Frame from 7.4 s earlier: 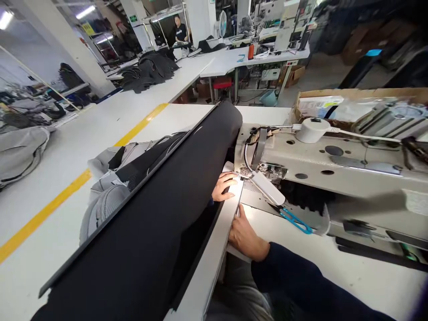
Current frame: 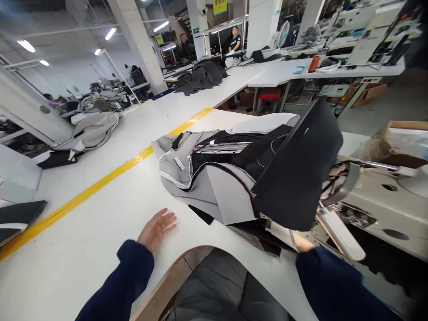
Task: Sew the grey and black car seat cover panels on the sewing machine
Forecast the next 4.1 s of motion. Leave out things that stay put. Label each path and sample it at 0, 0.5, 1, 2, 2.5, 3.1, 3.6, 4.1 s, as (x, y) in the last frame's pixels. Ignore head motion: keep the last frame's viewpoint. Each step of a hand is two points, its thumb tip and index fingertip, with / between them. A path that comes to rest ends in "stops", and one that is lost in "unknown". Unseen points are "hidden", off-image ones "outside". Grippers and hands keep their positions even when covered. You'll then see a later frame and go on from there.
grey and black car seat cover: hidden hidden (253, 166) (240, 169) (240, 164) (242, 164) (241, 165) (241, 160)

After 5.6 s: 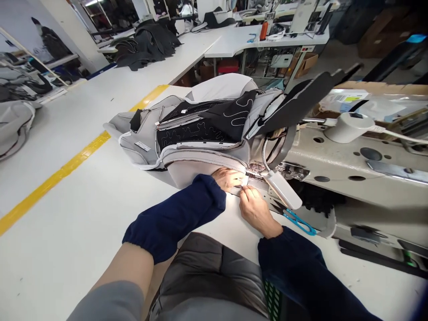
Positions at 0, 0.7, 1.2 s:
grey and black car seat cover: (197, 129) (187, 129) (184, 130)
left hand: (237, 183)/(242, 184) (240, 180)/(244, 175) (241, 176)/(241, 176)

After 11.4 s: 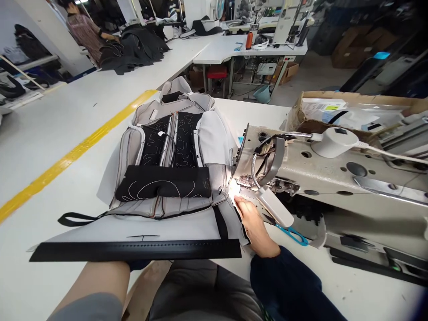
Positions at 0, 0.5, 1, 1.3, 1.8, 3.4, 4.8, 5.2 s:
grey and black car seat cover: (171, 165) (171, 162) (174, 163) (180, 160) (157, 175) (177, 184) stops
right hand: (237, 212)/(230, 196) (240, 210)/(236, 189) (238, 211)/(238, 191) (238, 211)/(239, 193) (233, 212)/(231, 202) outside outside outside

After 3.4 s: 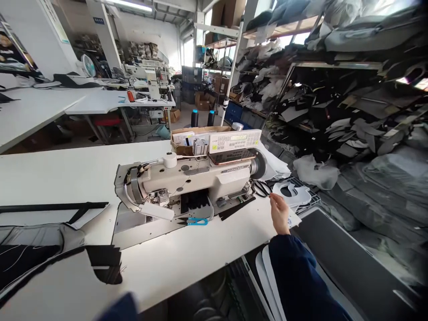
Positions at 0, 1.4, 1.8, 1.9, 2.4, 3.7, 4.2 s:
grey and black car seat cover: (47, 259) (47, 259) (47, 259) (47, 259) (47, 259) outside outside
small curved grey and black fabric piece: (291, 193) (291, 194) (293, 193) (293, 191) (289, 178) outside (91, 229)
right hand: (273, 198)/(270, 195) (291, 207)/(284, 203) (292, 204)/(287, 204) (297, 200)/(291, 199) (277, 226)/(276, 226) (94, 278)/(83, 266) (97, 278)/(91, 271)

